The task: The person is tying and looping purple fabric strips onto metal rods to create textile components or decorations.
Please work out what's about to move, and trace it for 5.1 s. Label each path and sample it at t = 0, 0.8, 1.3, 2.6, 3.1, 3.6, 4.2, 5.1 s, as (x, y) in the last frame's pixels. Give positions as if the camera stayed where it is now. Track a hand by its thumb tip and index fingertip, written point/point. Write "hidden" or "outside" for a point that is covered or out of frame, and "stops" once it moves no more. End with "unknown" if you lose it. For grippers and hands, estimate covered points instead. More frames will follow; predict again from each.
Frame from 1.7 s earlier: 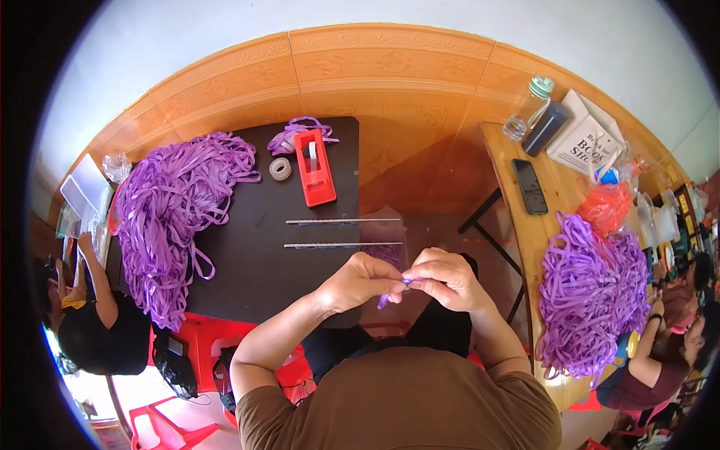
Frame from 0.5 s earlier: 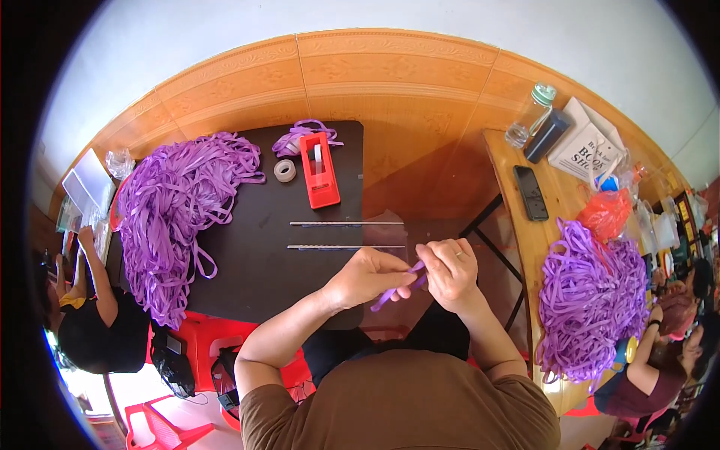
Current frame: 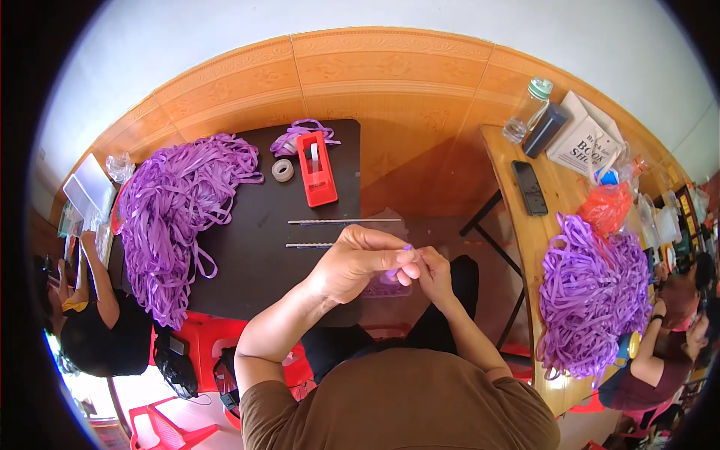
purple fabric strip loop: (396, 268) (397, 264) (398, 250) (414, 272) (399, 277) (412, 269) (416, 263) (405, 227)
left hand: (406, 257)/(414, 255) (370, 242)/(384, 248) (374, 225)/(391, 219) (405, 260)/(407, 257) (417, 257)/(418, 268) (417, 258)/(417, 265) (407, 265)/(416, 273) (402, 253)/(405, 172)
right hand: (416, 259)/(413, 255) (433, 258)/(432, 257) (441, 264)/(441, 266) (421, 252)/(426, 260) (422, 267)/(424, 257) (437, 249)/(435, 239) (440, 245)/(438, 241) (419, 274)/(420, 274)

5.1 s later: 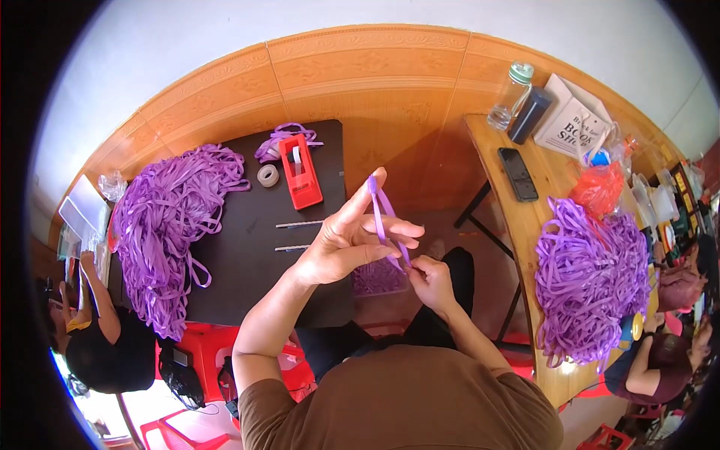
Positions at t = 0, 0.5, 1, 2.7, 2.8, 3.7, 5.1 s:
purple fabric strip loop: (389, 223) (380, 228) (379, 224) (391, 277) stops
left hand: (384, 248)/(379, 167) (360, 226)/(351, 163) (383, 229)/(347, 154) (375, 277)/(402, 251) (375, 277)/(401, 251) (386, 252)/(404, 262) (386, 285)/(387, 251)
right hand: (410, 269)/(411, 268) (416, 279)/(415, 274) (413, 286)/(409, 281) (404, 256)/(400, 247) (405, 257)/(401, 249) (416, 262)/(412, 257) (414, 254)/(410, 256)

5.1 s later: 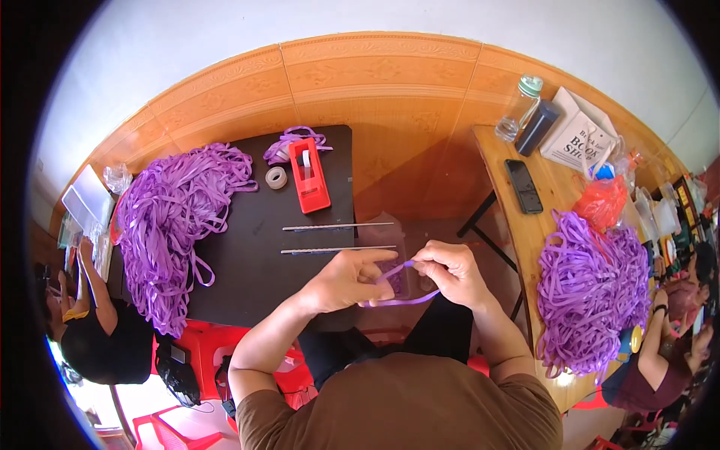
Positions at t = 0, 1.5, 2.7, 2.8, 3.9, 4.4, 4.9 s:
purple fabric strip loop: (399, 283) (395, 283) (398, 303) (396, 304) (409, 286) (401, 265) (387, 256)
left hand: (392, 292)/(394, 258) (394, 257)/(405, 266) (402, 283)/(404, 297) (403, 285)/(397, 292) (405, 267)/(412, 271) (390, 257)/(398, 266) (362, 212)/(377, 215)
right hand: (421, 263)/(417, 264) (420, 262)/(417, 259) (409, 278)/(411, 274) (410, 274)/(410, 274) (418, 266)/(412, 262) (425, 262)/(425, 256) (413, 286)/(410, 284)

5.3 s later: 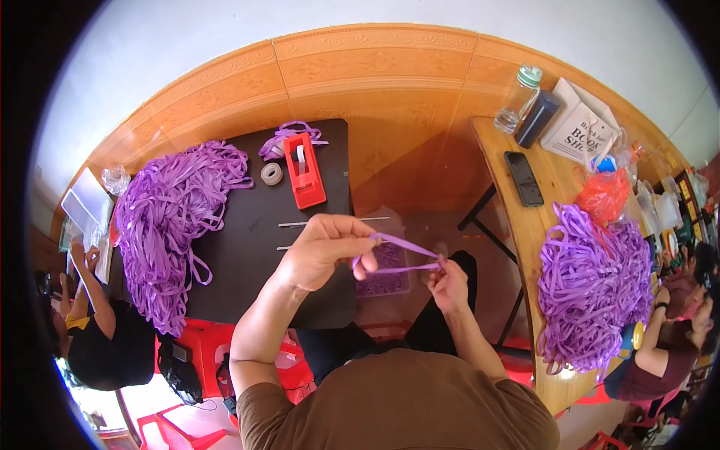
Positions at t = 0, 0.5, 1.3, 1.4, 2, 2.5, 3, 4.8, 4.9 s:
purple fabric strip loop: (394, 254) (394, 259) (391, 264) (392, 261) (390, 266) (389, 283) (385, 293) (387, 285) (386, 287)
left hand: (369, 240)/(376, 243) (361, 250)/(367, 248) (368, 226)/(373, 195) (372, 228)/(370, 184) (372, 225)/(368, 185) (396, 276)/(408, 241) (385, 282)/(395, 247) (390, 276)/(397, 285) (390, 273)/(397, 280)
right hand: (443, 261)/(442, 263) (453, 255)/(452, 258) (404, 325)/(411, 320) (403, 329)/(412, 323) (402, 324)/(412, 319) (421, 276)/(418, 254) (400, 271)/(394, 260) (416, 269)/(409, 262) (418, 262)/(412, 255)

